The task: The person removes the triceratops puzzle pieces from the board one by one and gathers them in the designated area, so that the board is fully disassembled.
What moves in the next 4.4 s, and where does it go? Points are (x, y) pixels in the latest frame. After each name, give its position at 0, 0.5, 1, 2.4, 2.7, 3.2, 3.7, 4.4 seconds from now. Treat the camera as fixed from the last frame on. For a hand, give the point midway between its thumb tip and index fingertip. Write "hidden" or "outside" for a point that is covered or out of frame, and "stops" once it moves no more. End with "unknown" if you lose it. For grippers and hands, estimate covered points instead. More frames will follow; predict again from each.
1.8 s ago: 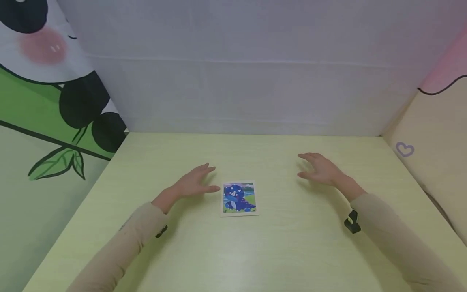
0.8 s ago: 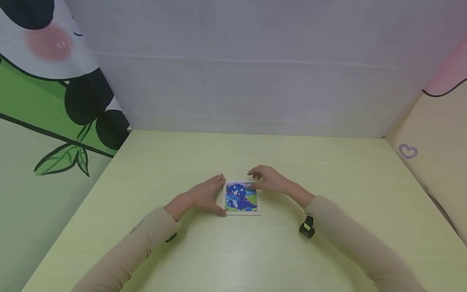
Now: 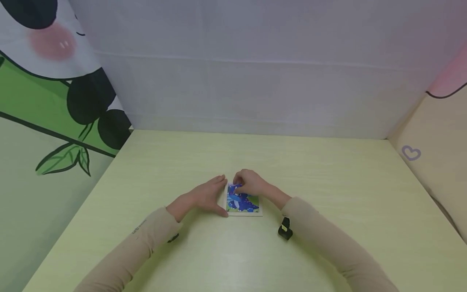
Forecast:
blue and pink corner puzzle piece: (233, 188) (233, 188) (233, 187) (230, 190) (231, 190) (238, 187) (265, 181) (279, 187)
right hand: (228, 188) (228, 187) (229, 187) (226, 189) (226, 189) (235, 185) (261, 180) (276, 185)

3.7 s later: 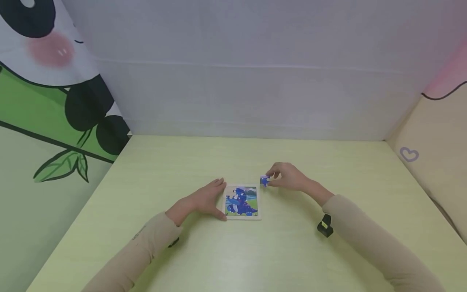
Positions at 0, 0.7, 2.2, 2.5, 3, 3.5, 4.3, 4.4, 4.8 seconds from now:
blue and pink corner puzzle piece: (264, 181) (279, 186) stops
right hand: (260, 180) (275, 185) (273, 183) (262, 182) (240, 189) (237, 191) stops

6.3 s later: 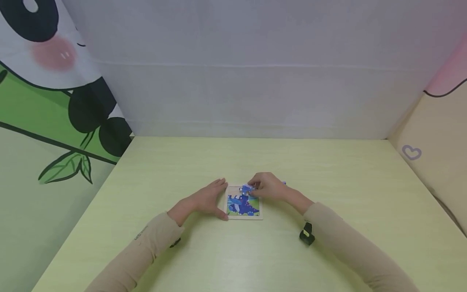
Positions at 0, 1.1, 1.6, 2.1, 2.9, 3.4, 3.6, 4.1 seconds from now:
blue edge puzzle piece with dinosaur frill: (247, 189) (289, 185) (294, 186) (296, 187) (294, 191) stops
right hand: (243, 189) (285, 185) (290, 186) (291, 187) (284, 183) (261, 185) (253, 188) unknown

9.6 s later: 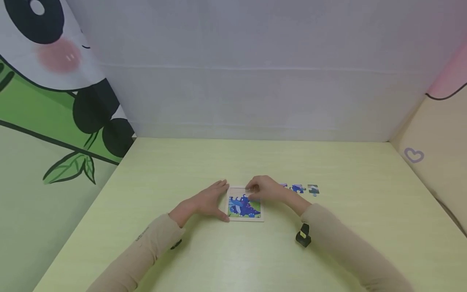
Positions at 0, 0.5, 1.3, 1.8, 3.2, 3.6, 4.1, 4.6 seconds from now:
light blue edge puzzle piece: (235, 202) (235, 202) (234, 201) (235, 201) (283, 199) stops
right hand: (240, 193) (231, 200) (231, 200) (231, 198) (279, 196) stops

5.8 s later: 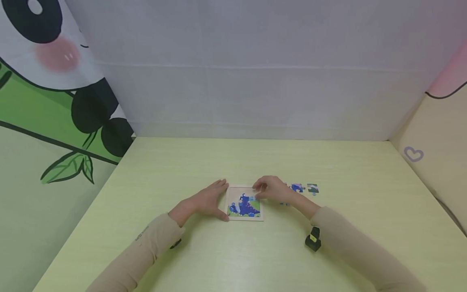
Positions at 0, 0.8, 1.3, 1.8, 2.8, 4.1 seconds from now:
dark blue puzzle piece with dinosaur body: (244, 201) (243, 203) (243, 202) (243, 201) (252, 199) (300, 206)
right hand: (247, 193) (236, 202) (236, 202) (237, 201) (246, 199) (294, 204)

